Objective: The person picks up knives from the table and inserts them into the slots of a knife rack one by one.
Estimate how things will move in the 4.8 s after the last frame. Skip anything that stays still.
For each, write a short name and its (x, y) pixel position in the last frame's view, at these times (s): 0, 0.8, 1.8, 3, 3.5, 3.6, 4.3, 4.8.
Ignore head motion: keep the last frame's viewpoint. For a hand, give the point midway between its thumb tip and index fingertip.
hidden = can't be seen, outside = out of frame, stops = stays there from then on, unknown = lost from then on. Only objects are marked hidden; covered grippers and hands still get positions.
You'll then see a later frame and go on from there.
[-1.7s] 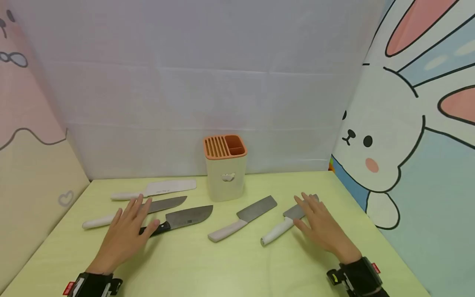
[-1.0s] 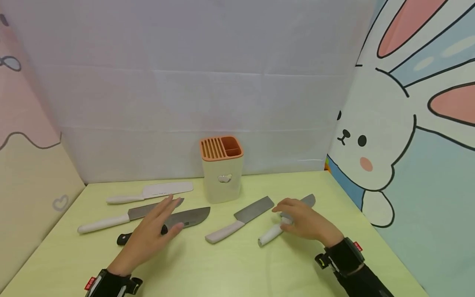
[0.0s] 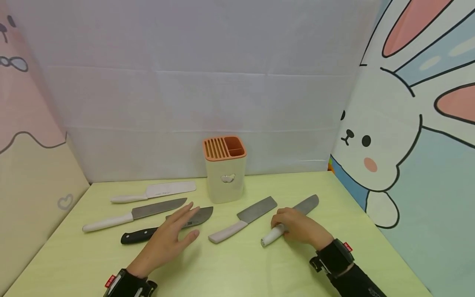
white-handled kitchen knife: (290, 221) (286, 220) (281, 209) (261, 199) (252, 198) (250, 198) (247, 200) (244, 202)
right hand: (279, 231) (274, 228) (269, 207) (257, 188) (251, 184) (250, 183) (246, 186) (242, 187)

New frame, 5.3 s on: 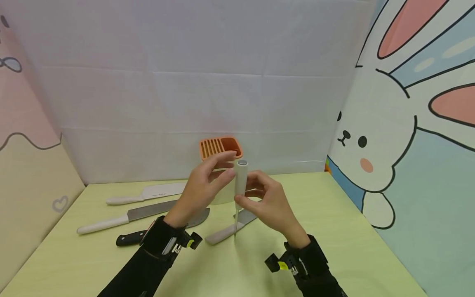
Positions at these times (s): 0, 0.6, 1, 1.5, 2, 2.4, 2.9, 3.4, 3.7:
white-handled kitchen knife: (239, 203) (239, 203) (239, 202) (240, 203) (240, 203) (241, 200) (238, 188) (234, 167) (230, 153)
left hand: (235, 164) (246, 169) (245, 169) (246, 169) (247, 170) (246, 163) (244, 149) (238, 123) (232, 105)
right hand: (236, 189) (237, 189) (237, 189) (238, 188) (238, 188) (239, 183) (243, 185) (254, 201) (260, 209)

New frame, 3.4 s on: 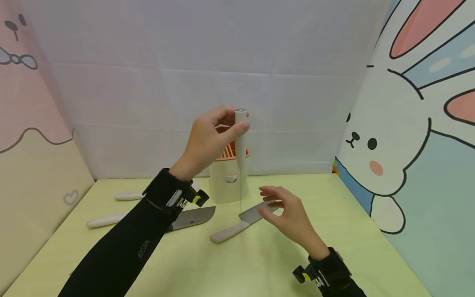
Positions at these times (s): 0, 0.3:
white-handled kitchen knife: (240, 166) (236, 152)
left hand: (245, 122) (240, 104)
right hand: (259, 201) (265, 209)

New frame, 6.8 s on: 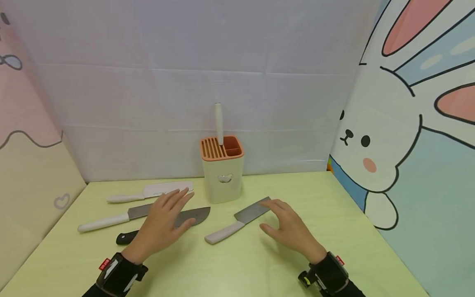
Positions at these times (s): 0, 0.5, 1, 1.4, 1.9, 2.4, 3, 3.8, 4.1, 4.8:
small cleaver with pale pink handle: (240, 221) (240, 221) (240, 221) (240, 221) (240, 221) (240, 221) (241, 220) (245, 210) (244, 204) (248, 192)
right hand: (259, 214) (256, 216) (235, 220) (226, 226) (226, 232) (225, 233) (226, 233) (231, 212) (234, 204) (241, 185)

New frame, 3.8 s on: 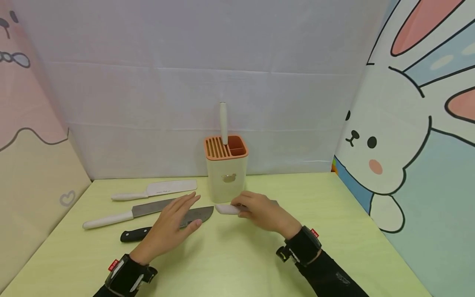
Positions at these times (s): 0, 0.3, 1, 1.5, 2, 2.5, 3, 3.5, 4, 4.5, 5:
small cleaver with pale pink handle: (249, 210) (248, 205) (252, 193) (246, 193) (241, 196) (238, 198) stops
right hand: (235, 212) (238, 204) (245, 185) (243, 180) (240, 181) (237, 182) stops

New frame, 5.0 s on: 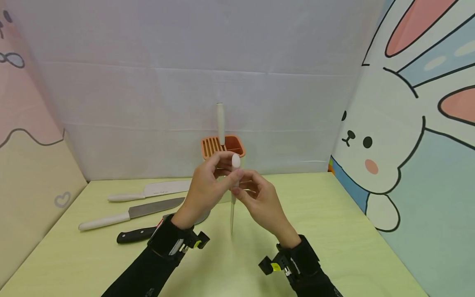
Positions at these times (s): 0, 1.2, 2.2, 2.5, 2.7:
small cleaver with pale pink handle: (234, 198) (233, 194) (224, 165) (224, 152) (224, 143)
left hand: (239, 165) (238, 159) (227, 120) (225, 101) (226, 89)
right hand: (232, 184) (237, 183) (247, 188) (249, 188) (251, 187)

